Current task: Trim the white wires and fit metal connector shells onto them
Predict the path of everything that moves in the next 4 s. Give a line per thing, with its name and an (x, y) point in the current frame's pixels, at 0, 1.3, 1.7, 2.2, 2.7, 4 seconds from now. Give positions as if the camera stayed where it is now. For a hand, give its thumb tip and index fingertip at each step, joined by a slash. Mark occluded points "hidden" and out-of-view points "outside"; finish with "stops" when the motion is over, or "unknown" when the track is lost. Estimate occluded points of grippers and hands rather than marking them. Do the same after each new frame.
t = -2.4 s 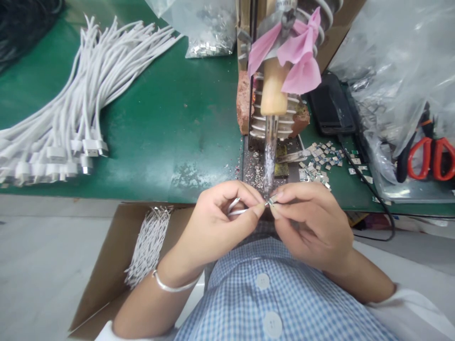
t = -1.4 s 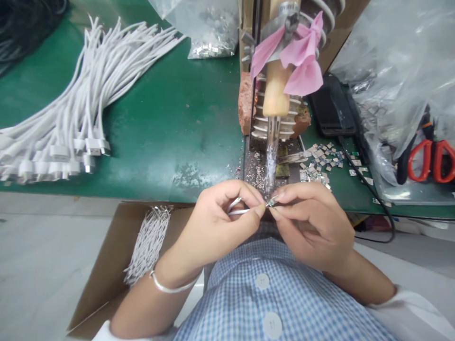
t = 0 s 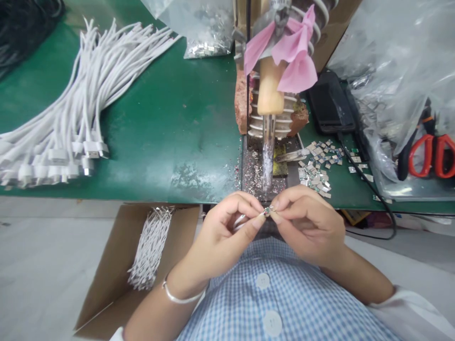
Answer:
pair of white cables: (240, 222) (232, 208) (233, 210) (248, 252) stops
small metal connector: (269, 210) (269, 199) (268, 200) (270, 264) hidden (239, 256)
left hand: (264, 218)/(261, 225) (260, 206)/(258, 215) (259, 210)/(258, 219) (262, 242)/(258, 242) (255, 253)/(267, 247) (268, 245)/(261, 249)
right hand: (278, 216)/(280, 226) (272, 205)/(275, 216) (272, 209)/(276, 218) (291, 274)/(295, 295) (265, 250)/(261, 248) (275, 240)/(279, 260)

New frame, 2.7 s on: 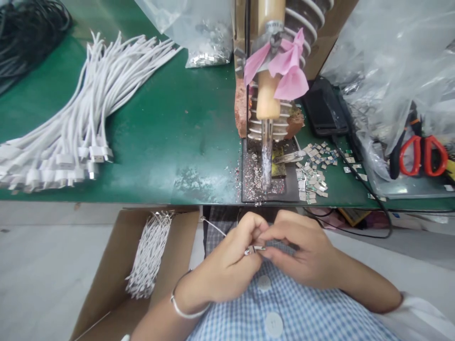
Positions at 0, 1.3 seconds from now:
left hand: (256, 251)/(268, 244) (268, 241)/(262, 246)
right hand: (266, 246)/(262, 245) (275, 236)/(279, 254)

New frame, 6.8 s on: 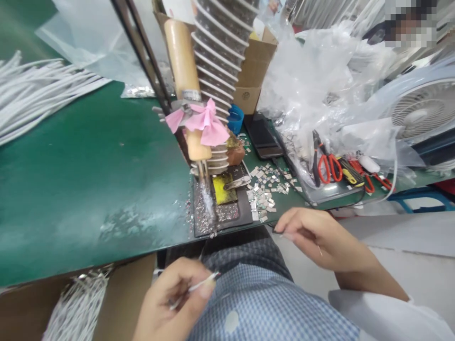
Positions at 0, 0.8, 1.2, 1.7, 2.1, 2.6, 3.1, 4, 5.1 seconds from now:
pair of white cables: (192, 288) (202, 290) (187, 285) (188, 282) (185, 285) (191, 271) (190, 274) (185, 260) (188, 261)
small metal connector: hidden (187, 307) (168, 301) (168, 298) (170, 301) (178, 287) (170, 282) (166, 261) (171, 263)
small metal connector: (275, 230) (224, 269) (212, 278) (212, 275) (211, 270) (212, 257) (223, 245) (222, 232) (221, 234)
thin solder wire: hidden hidden hidden hidden (208, 284) (208, 282) (228, 253) (224, 240) (225, 240)
left hand: (213, 276)/(207, 287) (217, 283)/(218, 284) (203, 273)/(202, 277) (207, 266)/(204, 270) (206, 269)/(202, 271) (207, 259)/(208, 259) (212, 258)/(208, 268) (209, 242)/(204, 252) (210, 244)/(206, 255)
right hand: (290, 232)/(291, 239) (223, 288)/(221, 269) (315, 261)/(310, 272) (265, 293)/(266, 306) (221, 280)/(218, 291) (227, 281)/(220, 296) (239, 258)/(234, 268) (235, 246)/(231, 254) (234, 247)/(230, 255)

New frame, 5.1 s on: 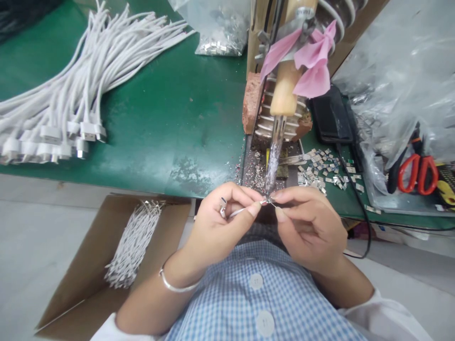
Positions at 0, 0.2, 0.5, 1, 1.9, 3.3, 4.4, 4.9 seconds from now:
pair of white cables: (237, 211) (237, 210) (234, 210) (234, 213) (237, 212) (236, 211) (237, 226) (43, 279)
small metal connector: (223, 207) (223, 205) (219, 204) (222, 206) (227, 211) (225, 206) (227, 224) hidden
small metal connector: (270, 199) (270, 197) (270, 198) (269, 201) (270, 201) (270, 202) (268, 219) hidden
left hand: (258, 204)/(254, 212) (259, 205)/(255, 211) (260, 204)/(253, 211) (257, 208)/(253, 214) (259, 209)/(260, 217) (256, 209)/(255, 217) (258, 223)/(254, 231) (92, 246)/(97, 258)
right hand: (280, 215)/(280, 221) (278, 213)/(279, 218) (278, 212)/(278, 219) (277, 217)/(276, 222) (280, 211)/(277, 220) (277, 212)/(277, 218) (281, 231)/(280, 240) (271, 253)/(267, 261)

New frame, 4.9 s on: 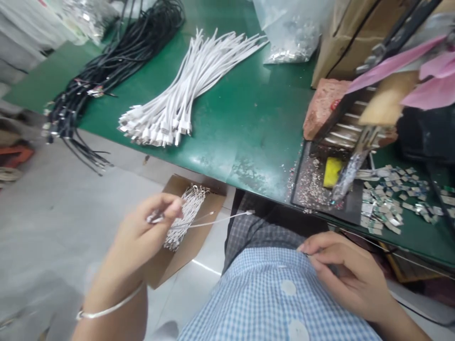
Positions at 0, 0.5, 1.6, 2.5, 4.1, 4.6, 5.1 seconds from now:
pair of white cables: (158, 218) (147, 229) hidden hidden hidden hidden hidden
thin solder wire: hidden (354, 249) (369, 275) hidden hidden hidden hidden
pair of white cables: hidden hidden hidden hidden hidden (140, 88) outside
left hand: (182, 205)/(181, 215) (164, 201)/(155, 195) outside/(211, 338) (240, 312)/(240, 302) (152, 118)/(150, 120) (139, 71)/(134, 68) outside/(74, 1)
right hand: (318, 260)/(316, 265) (302, 251)/(301, 258) (304, 265)/(305, 274) (311, 245)/(313, 252) unknown

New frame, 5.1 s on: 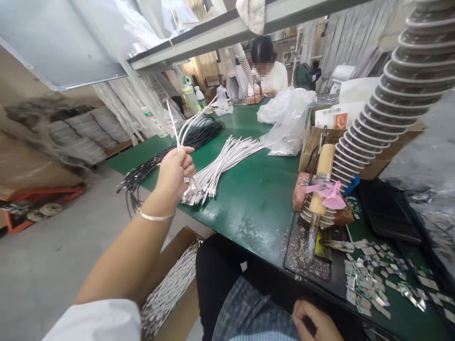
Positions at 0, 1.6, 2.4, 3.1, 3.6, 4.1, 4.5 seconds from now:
pair of white cables: (179, 144) (250, 290) (288, 301) (291, 310) (292, 319) outside (290, 318)
left hand: (187, 149)/(192, 154) (251, 268)/(260, 280) (290, 302)/(286, 324) (294, 318)/(291, 322) (291, 332)/(296, 333) outside (296, 331)/(297, 337)
right hand: (295, 316)/(298, 325) (231, 326)/(240, 335) (302, 309)/(304, 304) (308, 304)/(313, 323) (312, 323)/(319, 339) outside (330, 331)/outside

